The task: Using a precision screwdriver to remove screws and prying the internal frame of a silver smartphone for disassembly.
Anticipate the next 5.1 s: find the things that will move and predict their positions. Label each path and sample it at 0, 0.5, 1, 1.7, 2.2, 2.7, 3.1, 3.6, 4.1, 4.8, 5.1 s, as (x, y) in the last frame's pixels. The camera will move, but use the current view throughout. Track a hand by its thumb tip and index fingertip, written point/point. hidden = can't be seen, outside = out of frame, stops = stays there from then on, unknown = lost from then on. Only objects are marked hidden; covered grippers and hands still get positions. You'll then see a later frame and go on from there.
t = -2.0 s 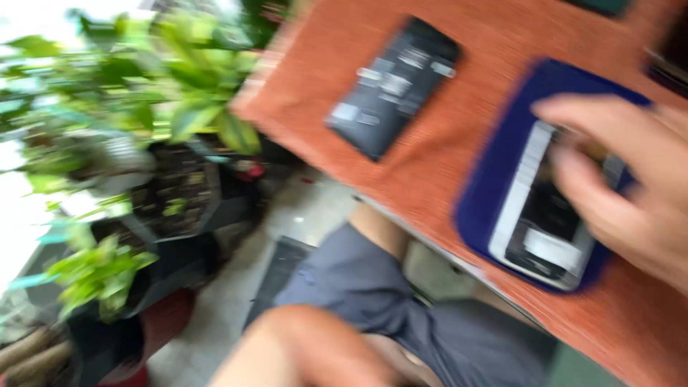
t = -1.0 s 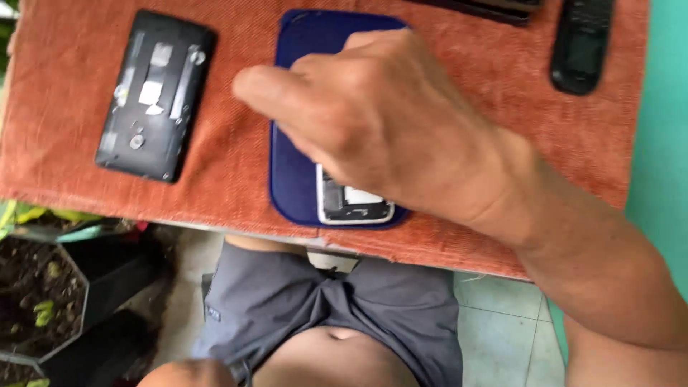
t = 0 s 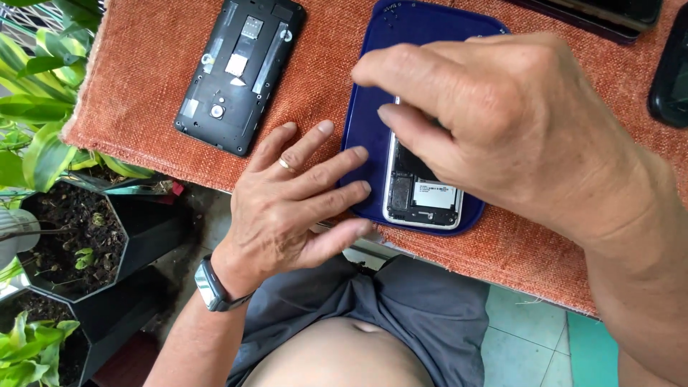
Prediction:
gold precision screwdriver: hidden hidden hidden hidden (440, 111) (444, 121) (448, 129) hidden hidden (410, 107) (415, 106)
left hand: (373, 225)/(366, 188) (368, 206)/(365, 189) (365, 200)/(361, 186) (362, 203)/(361, 187) (378, 236)/(363, 190) (372, 216)/(361, 188) (371, 209)/(363, 188) (368, 207)/(363, 187) stops
right hand: (400, 88)/(376, 79) (418, 104)/(358, 99) (398, 85)/(380, 79) (411, 98)/(347, 95) (402, 91)/(383, 68) (390, 70)/(399, 100) (393, 68)/(396, 96) (418, 88)/(356, 72) (392, 90)/(349, 59) (394, 94)/(356, 62) (393, 85)/(366, 63)

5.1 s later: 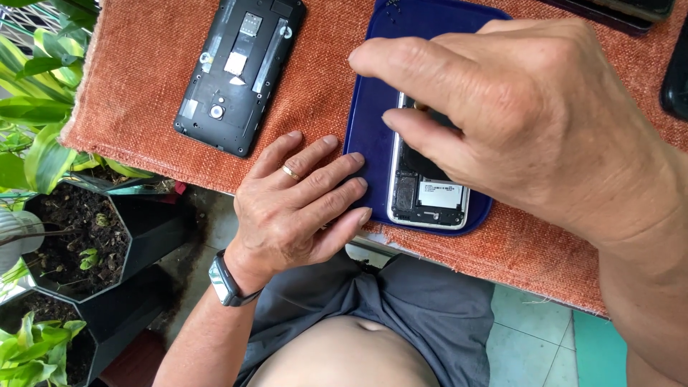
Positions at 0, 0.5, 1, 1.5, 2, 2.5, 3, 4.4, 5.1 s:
right hand: (397, 84)/(369, 62) (413, 83)/(368, 69) (403, 94)/(352, 79) (410, 97)/(359, 80) (424, 110)/(354, 97) (399, 90)/(372, 80) (419, 102)/(365, 83) (396, 91)/(416, 89) (414, 100)/(359, 104)

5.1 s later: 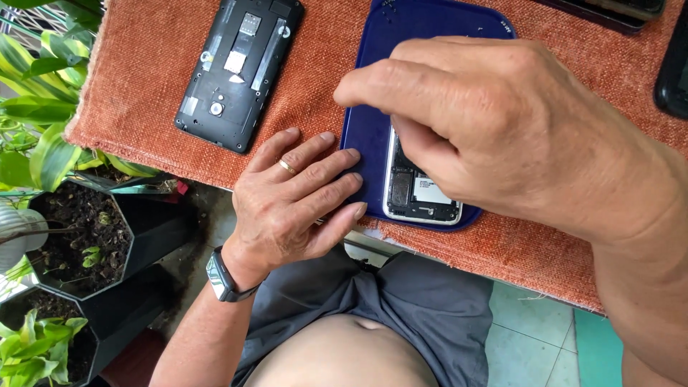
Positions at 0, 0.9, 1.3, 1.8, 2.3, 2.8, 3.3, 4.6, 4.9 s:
left hand: (366, 201)/(359, 180) (365, 206)/(361, 184) (372, 219)/(364, 185) (366, 210)/(362, 188) stops
right hand: (404, 93)/(350, 96) (391, 80)/(376, 48) (387, 76)/(368, 76) (400, 101)/(350, 87) (397, 88)/(364, 69) (410, 94)/(340, 82) (395, 88)/(365, 83) (407, 92)/(367, 93) (413, 95)/(358, 89)

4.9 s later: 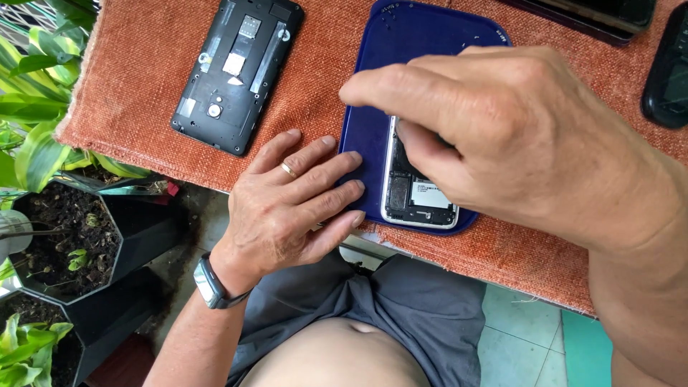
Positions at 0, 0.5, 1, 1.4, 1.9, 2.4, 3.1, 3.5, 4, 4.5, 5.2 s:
gold precision screwdriver: hidden hidden hidden hidden (418, 99) (421, 101) hidden hidden hidden hidden (426, 113)
left hand: (363, 211)/(363, 188) (373, 239)/(365, 189) (365, 210)/(364, 194) (357, 216)/(350, 194) (355, 213)/(349, 192) (358, 210)/(353, 190) (362, 207)/(359, 190) stops
right hand: (411, 102)/(357, 96) (401, 85)/(397, 86) (417, 108)/(355, 103) (393, 89)/(362, 81) (378, 96)/(373, 69) (398, 87)/(367, 65) (397, 101)/(365, 89) (388, 98)/(375, 89) (391, 99)/(378, 76) (421, 105)/(355, 90) (394, 93)/(373, 77)

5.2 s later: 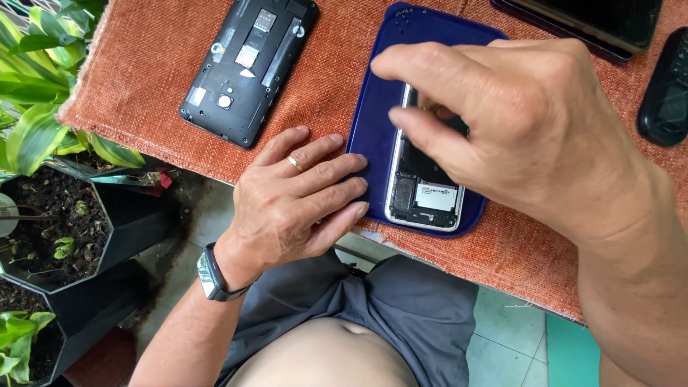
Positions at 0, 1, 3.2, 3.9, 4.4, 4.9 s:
gold precision screwdriver: (441, 111) hidden hidden (594, 47) (598, 61) (589, 60)
left hand: (367, 203)/(366, 187) (371, 202)/(368, 186) (381, 162)/(376, 159) stops
right hand: (410, 89)/(393, 72) (419, 91)/(388, 75) (608, 51)/(592, 42) (614, 44)/outside (601, 47)/(635, 8) (581, 51)/(629, 3)

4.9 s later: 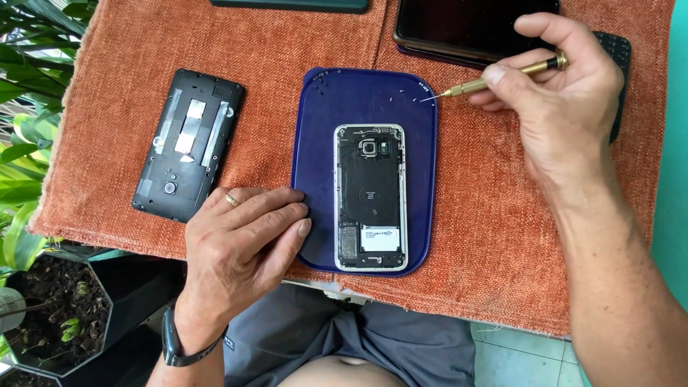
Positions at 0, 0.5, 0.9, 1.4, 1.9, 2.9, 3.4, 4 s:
gold precision screwdriver: (495, 78) (494, 78) (512, 72) (498, 132) (478, 205) (484, 226) (493, 236) (484, 236)
right hand: (484, 72)/(514, 24) (484, 67)/(515, 25) (512, 56)/(544, 24) (515, 102)/(501, 123) (473, 185)/(487, 147) (480, 212)/(503, 173) (492, 223)/(520, 185) (482, 224)/(505, 189)

